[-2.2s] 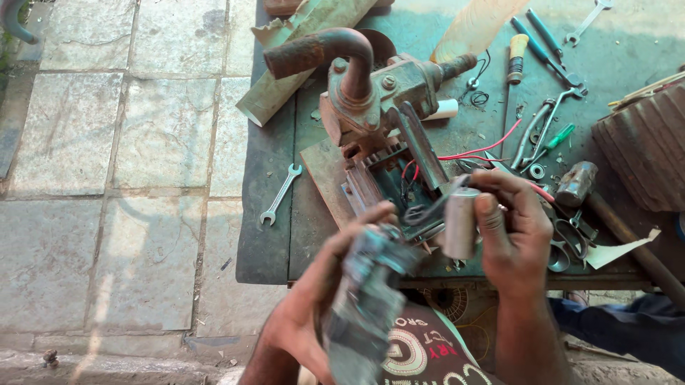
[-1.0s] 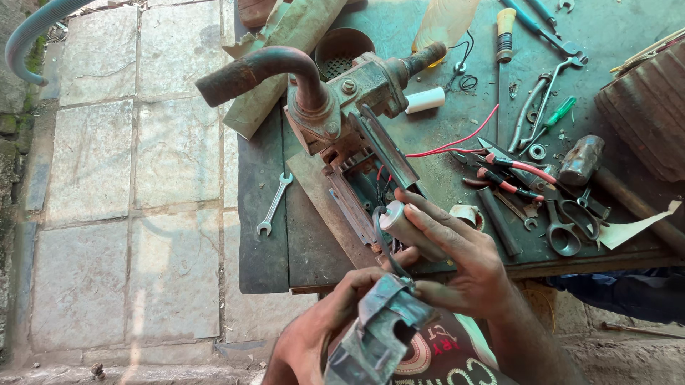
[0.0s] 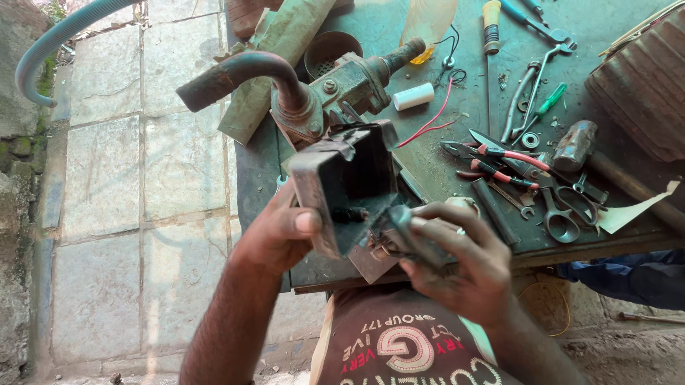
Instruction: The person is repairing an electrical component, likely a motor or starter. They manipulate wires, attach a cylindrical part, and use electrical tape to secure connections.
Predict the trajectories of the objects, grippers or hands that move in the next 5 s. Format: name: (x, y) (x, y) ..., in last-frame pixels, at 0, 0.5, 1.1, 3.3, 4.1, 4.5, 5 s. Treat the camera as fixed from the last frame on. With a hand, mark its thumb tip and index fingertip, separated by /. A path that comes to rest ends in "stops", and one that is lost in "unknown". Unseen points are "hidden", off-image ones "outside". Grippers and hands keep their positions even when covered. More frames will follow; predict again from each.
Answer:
black plastic terminal box cover: (342, 187) (266, 213) (274, 216) hidden (298, 222) (346, 237) (347, 197)
grey cylindrical capacitor: (415, 237) (386, 210) (368, 186) hidden (353, 201) hidden hidden
left hand: (314, 223)/(368, 157) (241, 270)/(290, 165) (266, 284)/(292, 154) unknown
right hand: (400, 257)/(417, 216) (373, 219)/(384, 191) (376, 227)/(367, 178) (355, 217)/(354, 142) (341, 225)/(341, 149) (361, 216)/(366, 147) (365, 219)/(384, 127)

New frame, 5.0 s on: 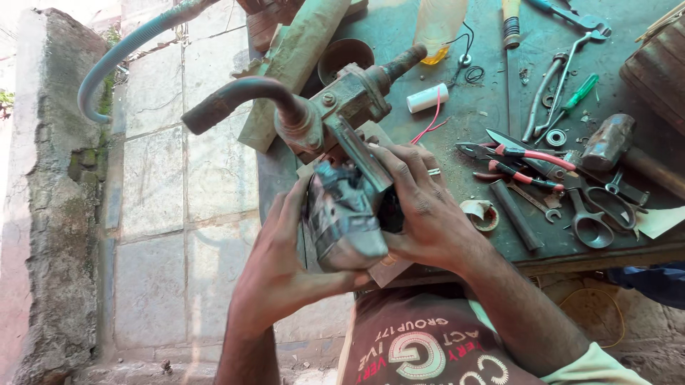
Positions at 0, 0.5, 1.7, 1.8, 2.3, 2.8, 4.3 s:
black plastic terminal box cover: (342, 216) (329, 206) (372, 211) (372, 212) (376, 196) (372, 188) (377, 197)
rusty electric water pump: (334, 141) (344, 135) (349, 146) (351, 150) (347, 139) (347, 131) (350, 137)
left hand: (362, 280)/(306, 170) (354, 276)/(309, 166) (398, 257)/(327, 167) (400, 257)/(330, 164) (395, 248)/(336, 147) (392, 231)/(342, 140) (403, 240)/(339, 156)
right hand: (368, 234)/(377, 144) (383, 227)/(387, 146) (383, 209)/(368, 137) (384, 211)/(370, 129) (409, 183)/(397, 159) (398, 182)/(387, 166) (403, 203)/(398, 189)

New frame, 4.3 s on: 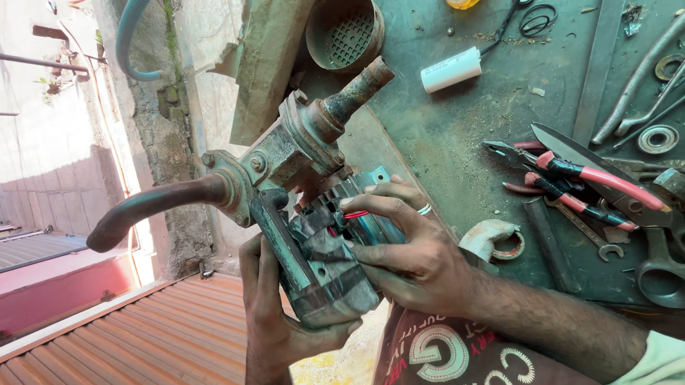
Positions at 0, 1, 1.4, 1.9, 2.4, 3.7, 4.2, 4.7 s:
black plastic terminal box cover: (326, 267) (321, 269) (322, 264) (310, 275) (328, 262) stops
left hand: (360, 311)/(276, 222) (346, 313)/(285, 219) (345, 312)/(280, 215) (340, 317)/(268, 221) (351, 312)/(295, 214) (356, 316)/(300, 228) (353, 311)/(304, 228) (353, 306)/(294, 220)
right hand: (365, 266)/(355, 255) (368, 322)/(347, 273) (367, 307)/(349, 271) (361, 314)/(340, 282) (377, 304)/(359, 270) (378, 306)/(362, 271) (376, 304)/(359, 270) (375, 302)/(360, 268)

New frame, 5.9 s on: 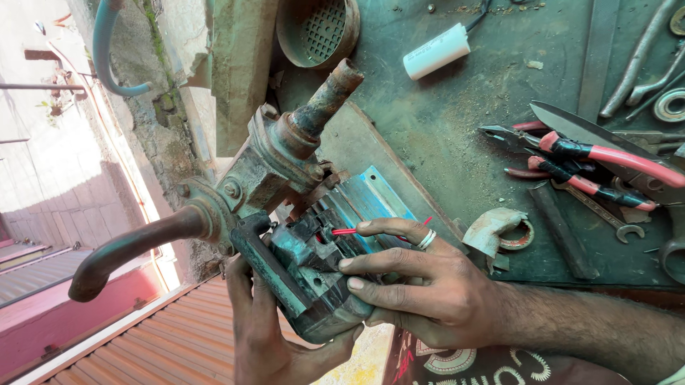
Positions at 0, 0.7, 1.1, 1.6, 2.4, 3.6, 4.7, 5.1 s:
black plastic terminal box cover: (318, 282) (322, 277) (311, 281) (317, 270) (319, 275) (312, 290) (331, 302) (333, 301)
rusty electric water pump: (268, 214) (268, 212) (266, 220) (270, 211) (268, 213) (262, 223) (295, 235) (301, 236)
left hand: (354, 322)/(288, 244) (364, 320)/(288, 237) (354, 324)/(283, 247) (348, 320)/(303, 246) (371, 315)/(287, 233) (372, 327)/(264, 238) (288, 343)/(268, 261) (278, 329)/(278, 251)
right hand: (375, 321)/(358, 287) (381, 312)/(363, 280) (376, 321)/(356, 292) (372, 321)/(356, 288) (384, 313)/(355, 276) (307, 320)/(271, 236) (373, 291)/(380, 211) (368, 253)/(376, 212)

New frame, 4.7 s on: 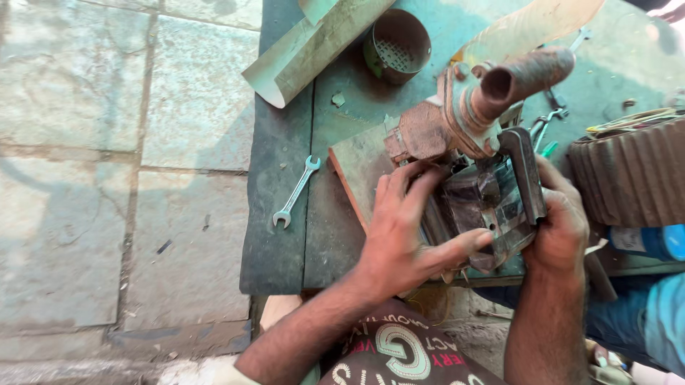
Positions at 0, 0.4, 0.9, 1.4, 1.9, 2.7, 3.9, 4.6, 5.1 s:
black plastic terminal box cover: (487, 212) (485, 213) (486, 212) (505, 218) (515, 216) (516, 222) (475, 214) (530, 218) (497, 222)
rusty electric water pump: (466, 155) (470, 156) (468, 155) (482, 150) (492, 147) (483, 156) stops
left hand: (479, 239)/(433, 174) (485, 218)/(434, 171) (490, 221)/(446, 167) (483, 218)/(498, 175) (481, 207)/(500, 181) (474, 227)/(488, 215) (395, 221)/(407, 188) (451, 214)/(460, 202) (455, 237)/(457, 241)
right hand: (543, 185)/(522, 151) (539, 162)/(513, 154) (528, 164)/(509, 150) (555, 176)/(517, 151) (564, 210)/(532, 176) (537, 199)/(537, 160) (550, 198)/(538, 160) (547, 200)/(536, 159) (523, 192)/(517, 158)

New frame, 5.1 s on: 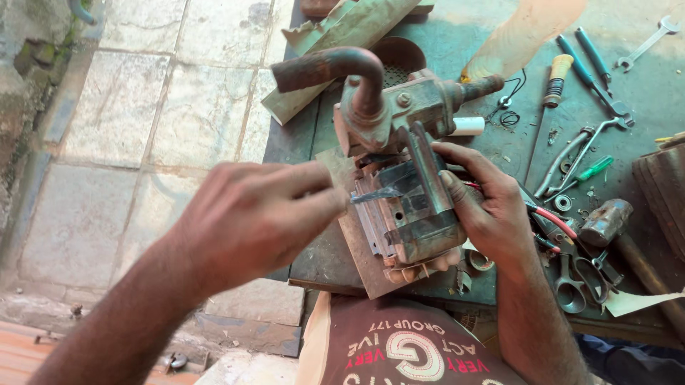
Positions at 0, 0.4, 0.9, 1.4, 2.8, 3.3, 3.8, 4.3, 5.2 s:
left hand: (329, 198)/(332, 202) (329, 235)/(334, 234) (352, 224)/(360, 215) (356, 232)/(369, 209) (373, 209)/(366, 206) (375, 213)/(360, 202) (365, 218)/(371, 194) (369, 241)/(352, 189) (353, 175)/(352, 160)

